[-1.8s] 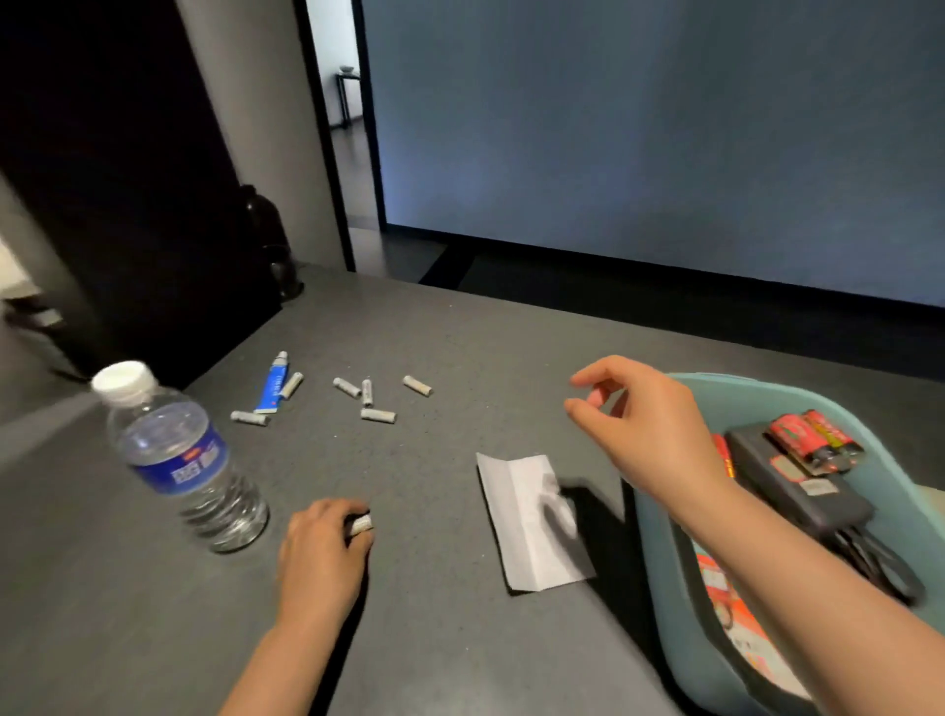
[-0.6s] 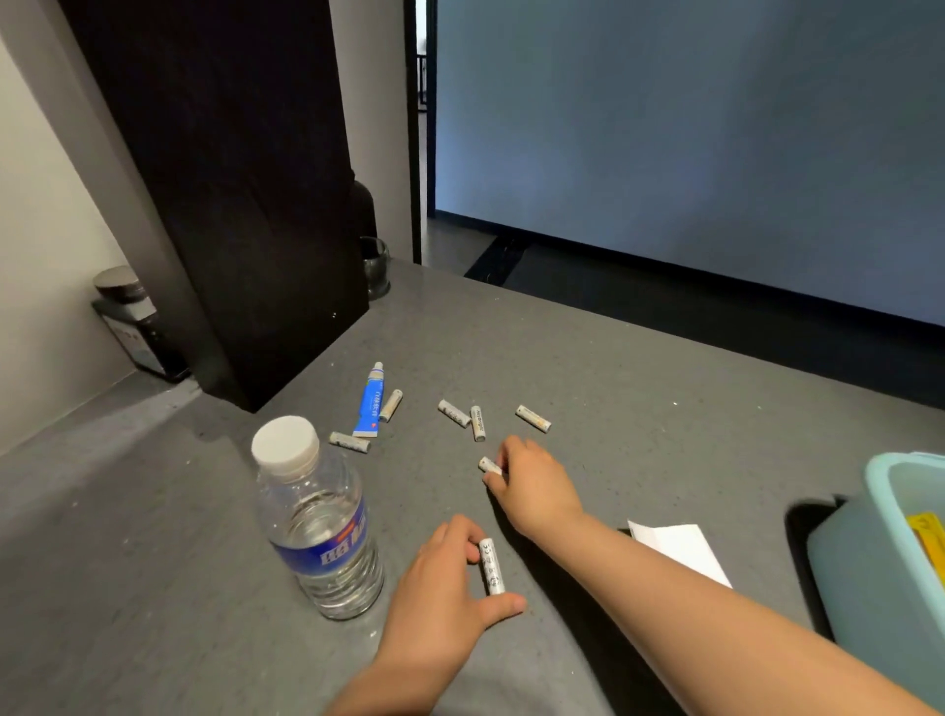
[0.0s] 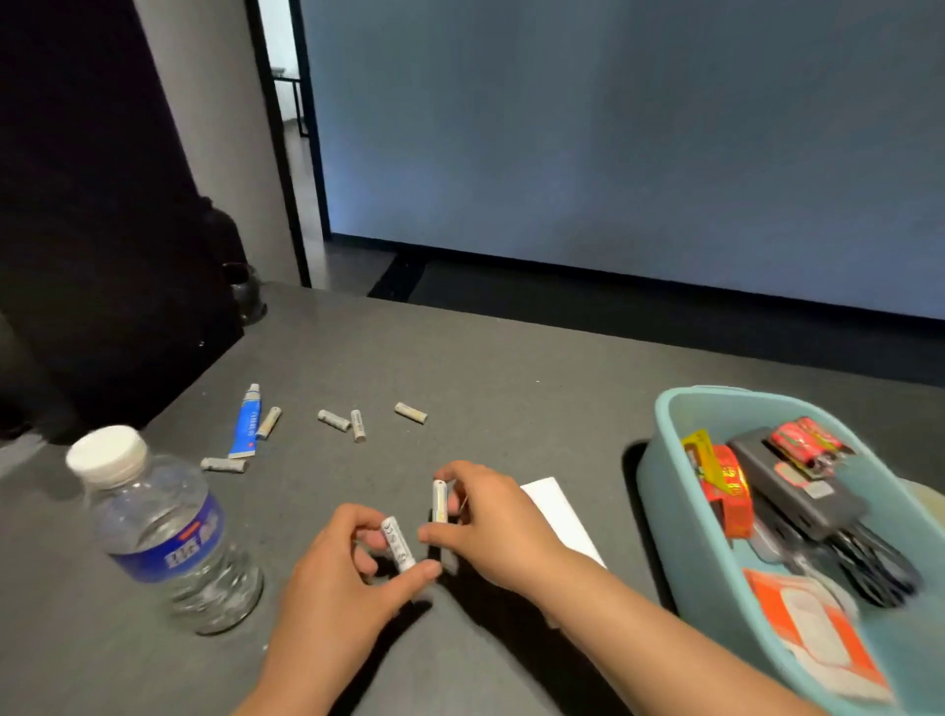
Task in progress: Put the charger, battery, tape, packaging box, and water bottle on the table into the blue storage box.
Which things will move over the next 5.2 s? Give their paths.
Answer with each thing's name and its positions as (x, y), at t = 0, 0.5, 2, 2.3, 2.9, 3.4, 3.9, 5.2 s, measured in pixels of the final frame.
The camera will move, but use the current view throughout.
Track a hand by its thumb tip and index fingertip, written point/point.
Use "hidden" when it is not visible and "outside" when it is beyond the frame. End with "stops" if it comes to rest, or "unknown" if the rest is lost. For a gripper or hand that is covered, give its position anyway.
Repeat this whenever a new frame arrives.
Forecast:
small white battery: (397, 543) (712, 549) hidden hidden hidden hidden hidden hidden
small white battery: (440, 502) (883, 577) (683, 423) (669, 451) hidden hidden hidden hidden
small white battery: (411, 412) (411, 412) (411, 412) (411, 412) (411, 412) (411, 412) (397, 418) (455, 407)
small white battery: (334, 419) (334, 419) (334, 419) (334, 419) (334, 419) (334, 419) (324, 429) (391, 442)
small white battery: (357, 425) (357, 425) (357, 425) (357, 425) (357, 425) (357, 425) (357, 425) (444, 405)
left hand: (439, 577)/(392, 538) (773, 612)/(706, 529) (752, 532)/(696, 461) (744, 530)/(689, 464) (428, 504)/(411, 482) (341, 423)/(326, 403) (327, 429)/(331, 419) (412, 448)/(388, 426)
right hand: (415, 531)/(430, 480) (844, 617)/(848, 549) (659, 425)/(679, 416) (663, 429)/(670, 430) (489, 463)/(473, 449) (442, 419)/(395, 391) (392, 424)/(388, 411) (437, 430)/(433, 386)

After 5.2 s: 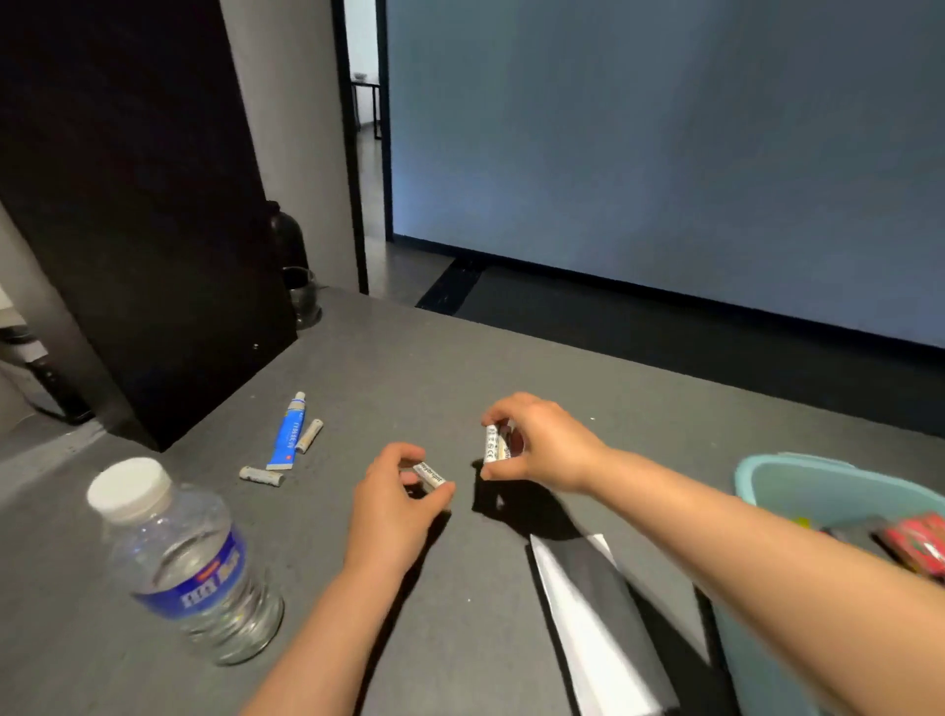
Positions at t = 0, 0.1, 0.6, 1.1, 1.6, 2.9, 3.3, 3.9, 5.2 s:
small white battery: (502, 446) (575, 448) outside (785, 702) hidden hidden hidden hidden hidden
small white battery: (430, 477) (487, 470) (851, 599) (777, 587) (900, 673) hidden hidden hidden hidden
small white battery: (490, 444) (564, 446) outside (792, 710) outside hidden hidden hidden hidden
small white battery: (261, 475) (261, 475) (261, 475) (261, 475) (261, 475) (261, 475) (261, 475) (261, 475) (230, 463)
small white battery: (309, 434) (309, 434) (309, 434) (309, 434) (309, 434) (309, 434) (309, 434) (309, 434) (250, 460)
left hand: (452, 486)/(429, 459) (509, 487)/(487, 454) (892, 648)/(863, 578) (805, 624)/(789, 568) outside/(921, 654) (518, 600)/(514, 572) (280, 715)/(289, 703) (258, 484)/(238, 449) (254, 480)/(244, 420)
right hand: (480, 472)/(480, 420) (552, 475)/(552, 416) outside outside/(742, 652) outside (611, 650)/(598, 626) (348, 607)/(325, 588) (311, 473)/(313, 433) (265, 470)/(252, 419)

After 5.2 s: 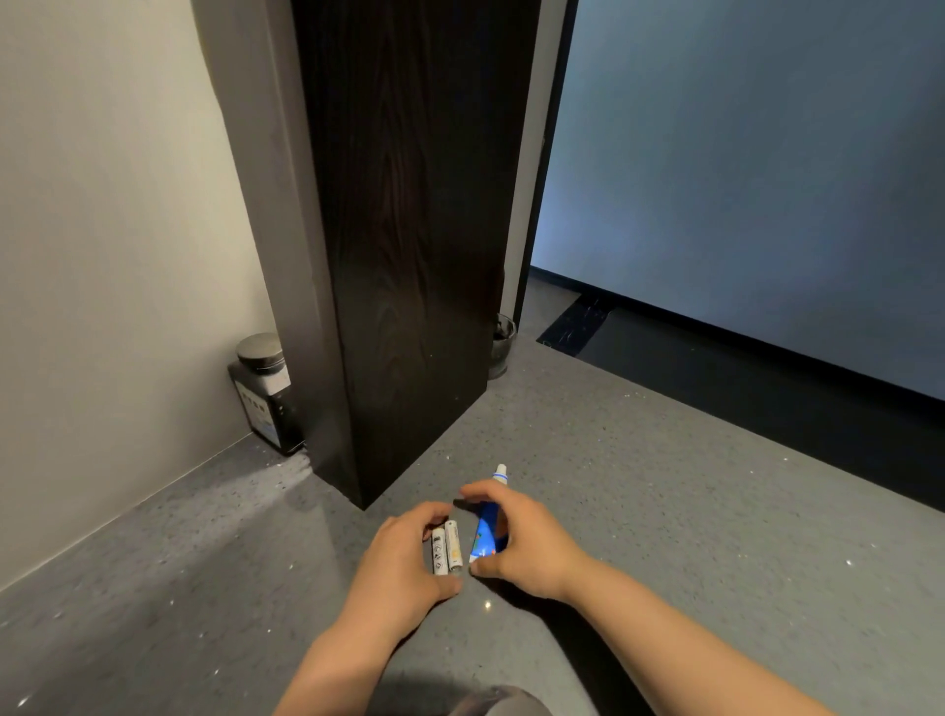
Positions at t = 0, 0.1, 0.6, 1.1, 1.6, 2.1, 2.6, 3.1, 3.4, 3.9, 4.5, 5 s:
small white battery: (439, 551) (441, 551) (442, 561) (436, 579) (436, 577) (449, 569) (396, 554) outside hidden hidden hidden hidden
small white battery: (453, 546) (454, 545) (457, 558) (460, 562) (449, 564) (464, 562) (414, 546) outside hidden hidden hidden hidden
blue glue tube: (489, 524) (490, 525) (504, 527) (488, 551) (467, 552) (489, 563) (568, 611) outside hidden hidden hidden outside
left hand: (465, 582)/(459, 501) (477, 582)/(471, 496) (477, 583)/(471, 526) (444, 631)/(459, 519) (443, 609)/(444, 546) (487, 593)/(472, 531) (435, 580)/(409, 518) unknown
right hand: (473, 567)/(460, 497) (504, 540)/(483, 493) (495, 533)/(514, 521) (486, 569)/(500, 559) (464, 571)/(480, 559) (486, 584)/(504, 572) (559, 622)/(582, 618) outside unknown

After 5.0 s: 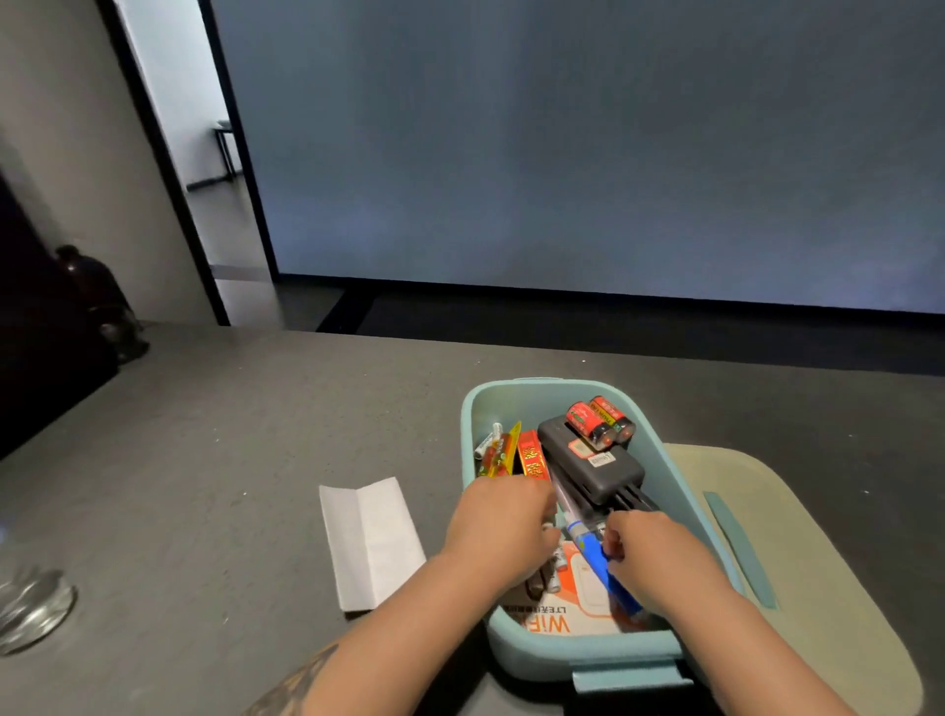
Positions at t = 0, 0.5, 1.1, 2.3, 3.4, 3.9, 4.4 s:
blue glue tube: (596, 558) (604, 580) stops
folded white paper: (372, 542) (372, 542) (392, 424) (560, 490) hidden hidden hidden
clear water bottle with blue label: (22, 590) (22, 590) (22, 590) (22, 590) (22, 590) (1, 543) (395, 418)
left hand: (558, 515)/(553, 503) (357, 558)/(327, 516) (347, 456)/(328, 403) (512, 522)/(509, 478) outside outside (428, 484)/(391, 393)
right hand: (626, 553)/(613, 551) (504, 519)/(495, 508) (444, 485)/(465, 454) (578, 481)/(571, 482) (74, 557)/(74, 511) outside (332, 404)/(419, 332)

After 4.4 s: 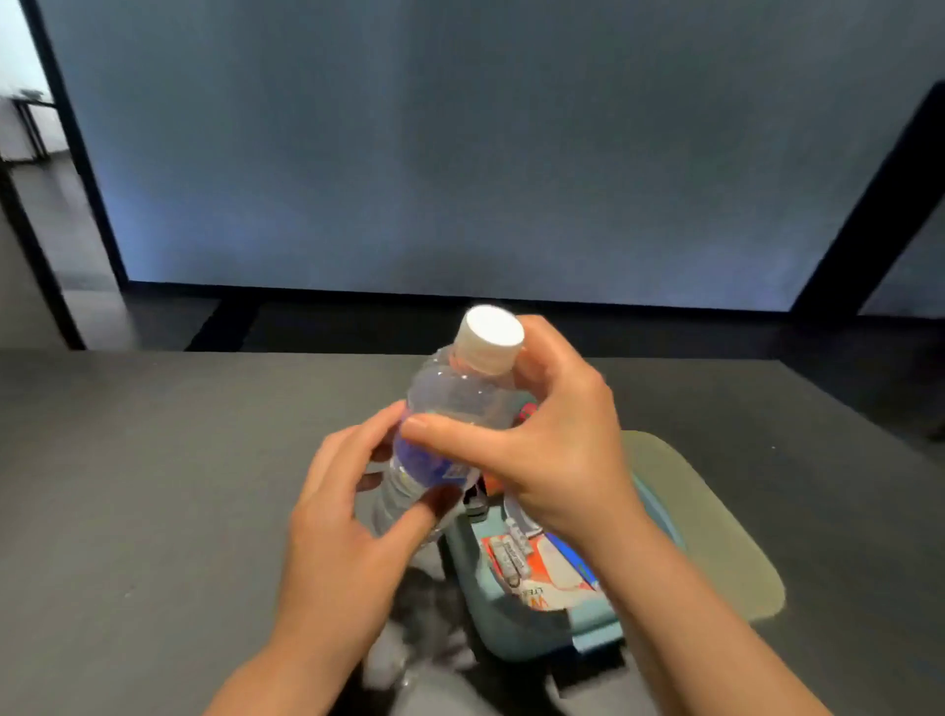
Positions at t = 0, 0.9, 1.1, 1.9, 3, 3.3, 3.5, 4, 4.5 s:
clear water bottle with blue label: (443, 435) (527, 535) (526, 536) (401, 508) stops
blue storage box: (558, 554) (558, 554) (558, 554) (526, 513) (354, 512) (370, 501) stops
cream box lid with blue handle: (694, 524) (694, 524) (694, 524) (694, 524) (694, 524) (694, 524) (694, 524) (694, 524) (672, 518)
left hand: (467, 492)/(418, 412) (501, 527)/(465, 458) (501, 527)/(459, 460) (461, 535)/(422, 463) (249, 434)/(265, 395) (251, 476)/(245, 421) (302, 500)/(279, 448) (384, 475)/(374, 433) (544, 491)/(547, 476)
right hand: (399, 429)/(459, 355) (464, 508)/(481, 468) (475, 510)/(482, 468) (595, 514)/(602, 463) (466, 544)/(495, 462) (489, 505)/(487, 430) (502, 481)/(482, 415) (523, 471)/(522, 439) (655, 502)/(652, 482)

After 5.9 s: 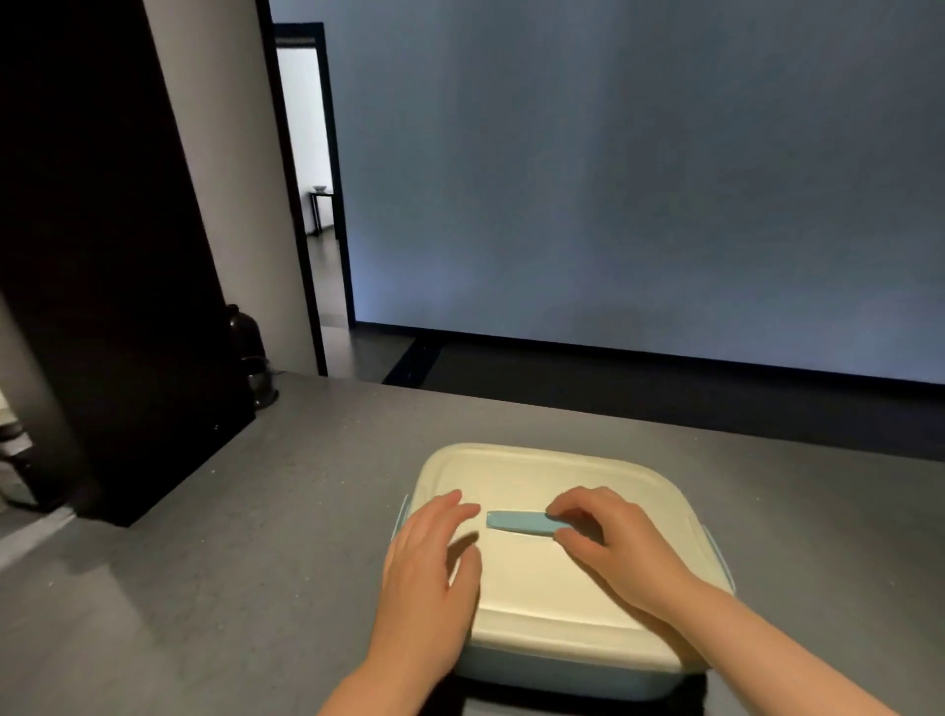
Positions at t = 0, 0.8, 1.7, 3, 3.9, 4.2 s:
cream box lid with blue handle: (554, 546) (548, 544) (747, 510) (564, 528) (535, 542) (535, 542)
left hand: (473, 540)/(491, 504) (514, 477)/(506, 452) (506, 498)/(480, 457) (491, 494)/(481, 456) (622, 514)/(609, 472) (621, 518)/(607, 473)
right hand: (556, 530)/(546, 516) (544, 525)/(547, 506) (746, 493)/(754, 480) (554, 502)/(555, 491) (649, 530)/(643, 497) (665, 552)/(673, 556)

